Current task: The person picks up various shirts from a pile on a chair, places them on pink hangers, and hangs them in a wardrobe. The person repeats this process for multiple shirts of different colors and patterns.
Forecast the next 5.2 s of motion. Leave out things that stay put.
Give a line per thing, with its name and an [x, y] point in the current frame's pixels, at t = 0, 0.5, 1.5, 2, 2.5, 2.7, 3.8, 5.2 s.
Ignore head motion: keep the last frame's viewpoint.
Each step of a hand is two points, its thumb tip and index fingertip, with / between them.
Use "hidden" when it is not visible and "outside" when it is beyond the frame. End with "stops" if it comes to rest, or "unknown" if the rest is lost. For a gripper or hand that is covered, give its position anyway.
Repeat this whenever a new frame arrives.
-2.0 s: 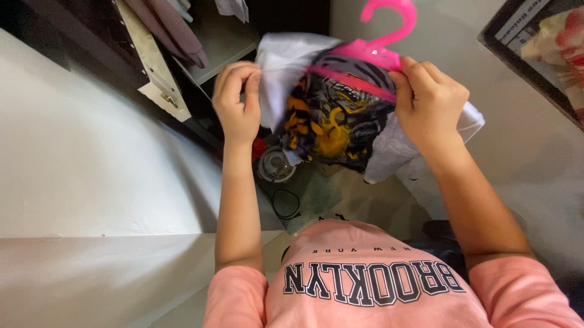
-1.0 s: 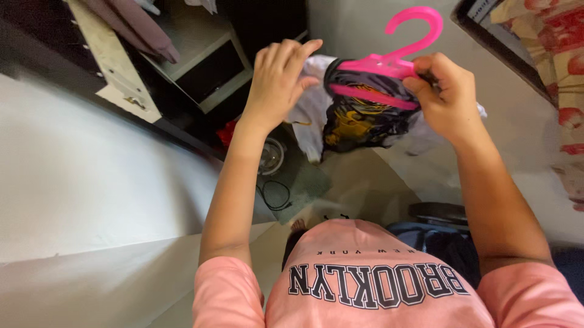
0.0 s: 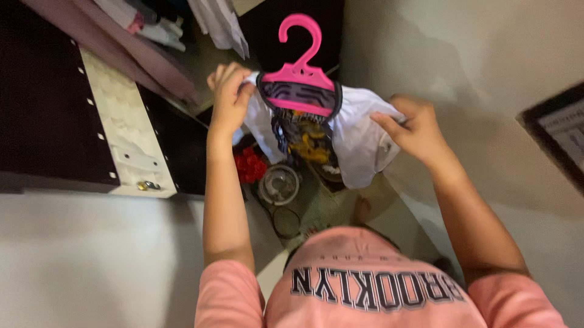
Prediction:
black printed shirt with white sleeves: [315, 132] [278, 78] hidden hidden hidden hidden hidden hidden
pink plastic hanger: [299, 75] [240, 30] hidden hidden hidden hidden hidden hidden
left hand: [254, 83]/[250, 73] [210, 47]/[209, 32] outside outside [203, 43]/[192, 30] [183, 10]/outside [247, 66]/[239, 61] outside
right hand: [377, 117]/[388, 117] [323, 66]/[322, 61] unknown

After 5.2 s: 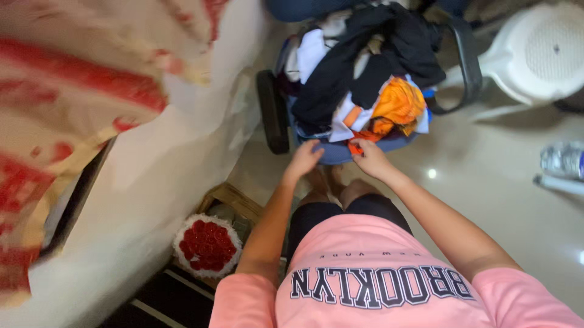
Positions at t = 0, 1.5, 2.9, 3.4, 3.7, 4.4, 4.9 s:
orange tiger-print shirt: [397, 108] [402, 92] [388, 33] [364, 87] [366, 86] [385, 79] [439, 69]
left hand: [323, 146]/[318, 135] [396, 108]/[408, 102] [379, 123]/[369, 112] [322, 65]/[313, 51] [324, 46]/[311, 59] [364, 43]/[357, 41] [425, 67]/[418, 61]
right hand: [353, 154]/[354, 139] [446, 70]/[430, 40] [446, 20]/[453, 13] outside outside outside outside

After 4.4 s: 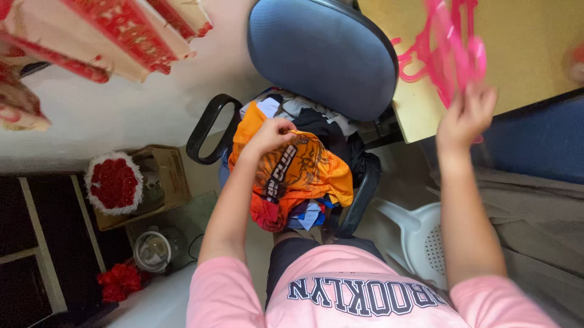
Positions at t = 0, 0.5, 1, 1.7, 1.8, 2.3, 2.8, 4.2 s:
orange tiger-print shirt: [287, 171] [268, 193] [164, 251] [56, 298] [50, 287] outside outside outside
pink plastic hanger: [454, 50] [363, 152] [227, 209] [8, 251] outside outside outside outside
left hand: [295, 135]/[293, 130] [267, 185]/[269, 177] [221, 225]/[219, 213] [23, 260]/[1, 254] outside outside outside outside
right hand: [461, 93]/[463, 86] [400, 154]/[396, 149] [257, 202]/[255, 199] [120, 277]/[109, 259] [146, 264]/[148, 251] [47, 241]/[60, 224] [11, 225]/[9, 213] outside

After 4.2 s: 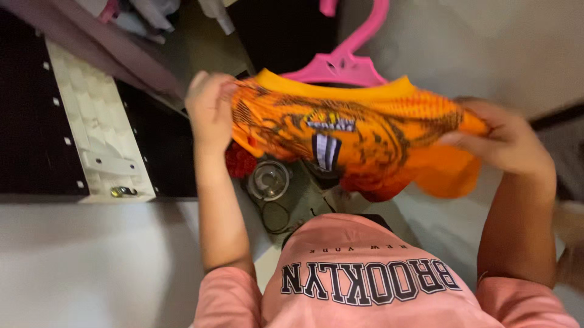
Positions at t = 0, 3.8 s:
orange tiger-print shirt: [347, 132] outside
left hand: [237, 85]/[234, 83] [206, 13]/[213, 15]
right hand: [451, 138]/[448, 113] outside

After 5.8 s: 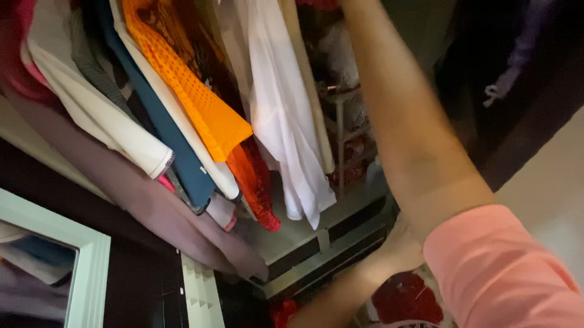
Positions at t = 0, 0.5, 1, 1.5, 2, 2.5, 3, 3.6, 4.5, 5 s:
bunch of pink hangers: [319, 4] outside [362, 91] outside outside hidden hidden hidden hidden hidden
dark sliding wardrobe door with cream stripe: [538, 105] [548, 79] [544, 136] outside hidden hidden hidden hidden hidden hidden
left hand: [456, 233]/[451, 207] [458, 237]/[455, 214] [452, 247]/[445, 215] [412, 322]/[430, 289] outside outside outside outside outside outside
right hand: [308, 2]/outside [305, 10]/[316, 1] [364, 74]/[381, 65] outside outside outside unknown

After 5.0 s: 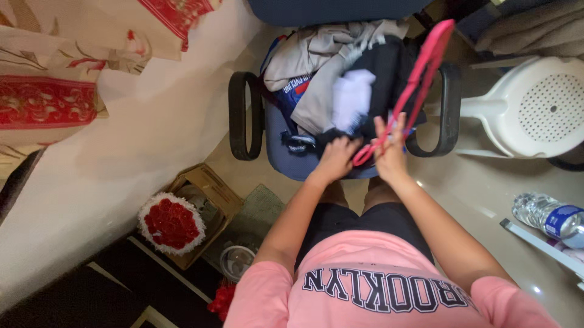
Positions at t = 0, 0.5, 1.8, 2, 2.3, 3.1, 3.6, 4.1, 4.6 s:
thin coral-pink hanger: [409, 96] [347, 105] [417, 54] [403, 91] [393, 159] [248, 215] [250, 227] [237, 246] [249, 321]
light gray shirt: [319, 96] [326, 99] [336, 129] [357, 163] [409, 212] [287, 322] outside outside outside
left hand: [347, 160]/[351, 143] [316, 97]/[306, 90] [339, 167]/[346, 164] [286, 146]/[283, 140] [350, 186]/[350, 176] outside outside outside outside
right hand: [377, 143]/[378, 119] [347, 150]/[348, 140] [379, 138]/[362, 133] [427, 206]/[412, 205] [480, 242]/[473, 208] [311, 231]/[305, 227] [275, 212]/[269, 209] [250, 232]/[243, 228] [260, 286]/[256, 283]

